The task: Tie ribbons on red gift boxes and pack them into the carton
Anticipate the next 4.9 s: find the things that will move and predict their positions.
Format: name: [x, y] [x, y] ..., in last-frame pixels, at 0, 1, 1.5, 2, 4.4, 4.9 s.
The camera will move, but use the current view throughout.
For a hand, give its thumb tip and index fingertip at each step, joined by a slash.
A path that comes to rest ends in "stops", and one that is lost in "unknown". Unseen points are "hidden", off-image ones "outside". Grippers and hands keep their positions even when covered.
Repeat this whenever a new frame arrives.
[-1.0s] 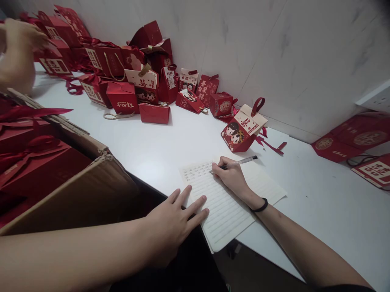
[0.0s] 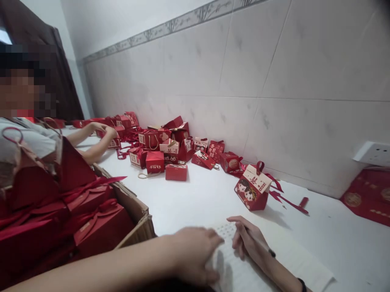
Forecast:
clear ballpoint pen with black cap: [257, 239] [244, 245] [246, 250] [247, 250] hidden hidden
red gift box with ribbon bow and cream cord handles: [155, 162] [155, 162] [154, 161] [180, 191] [2, 255] outside
right hand: [234, 220]/[227, 224] [227, 227]/[238, 241] [228, 227]/[238, 241] [231, 229]/[240, 242] unknown

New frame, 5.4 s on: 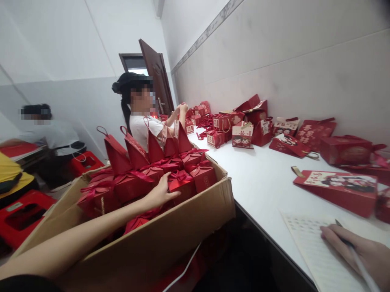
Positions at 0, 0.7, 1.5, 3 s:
clear ballpoint pen with black cap: [356, 258] [384, 257] outside outside
left hand: [181, 191]/[172, 172] outside/[341, 284] [274, 276]/[324, 276] [269, 280]/[324, 276]
right hand: [323, 236]/[323, 234] [340, 218]/[329, 223] [345, 218]/[370, 238] [353, 220]/[374, 239]

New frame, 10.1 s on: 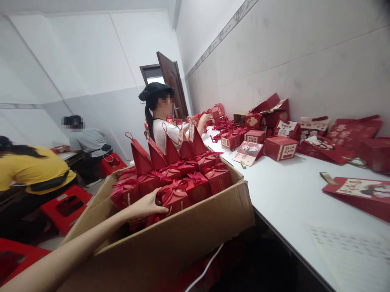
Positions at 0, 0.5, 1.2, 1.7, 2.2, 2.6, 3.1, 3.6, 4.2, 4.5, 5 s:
left hand: [169, 208]/[165, 188] [205, 190]/[203, 174] [282, 258]/[345, 268] [283, 256]/[347, 270] [283, 259]/[347, 270] [282, 257]/[347, 271] [280, 255]/[342, 267] [280, 256]/[345, 269] [302, 246]/[336, 238] [271, 172]/[272, 163] [291, 144]/[284, 129]

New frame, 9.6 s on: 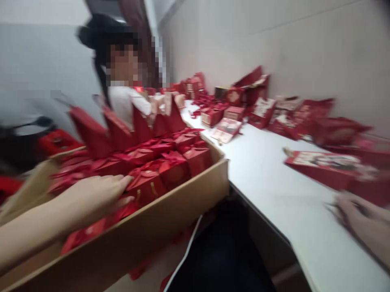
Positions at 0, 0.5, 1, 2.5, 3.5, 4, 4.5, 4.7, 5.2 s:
clear ballpoint pen with black cap: hidden outside outside [364, 226] outside outside [386, 238] [383, 239] [382, 239]
red wedge gift box with cream top and cartoon faces: [227, 130] [227, 130] [227, 130] [227, 130] [227, 130] [227, 130] [234, 127] [234, 124] [255, 127]
left hand: [136, 199]/[135, 190] [294, 260]/[346, 267] [271, 255]/[334, 255] [276, 266]/[328, 265] [291, 253]/[321, 261] [267, 161]/[267, 153] [245, 142]/[243, 138] [242, 139]/[239, 133] [258, 131]/[255, 126]

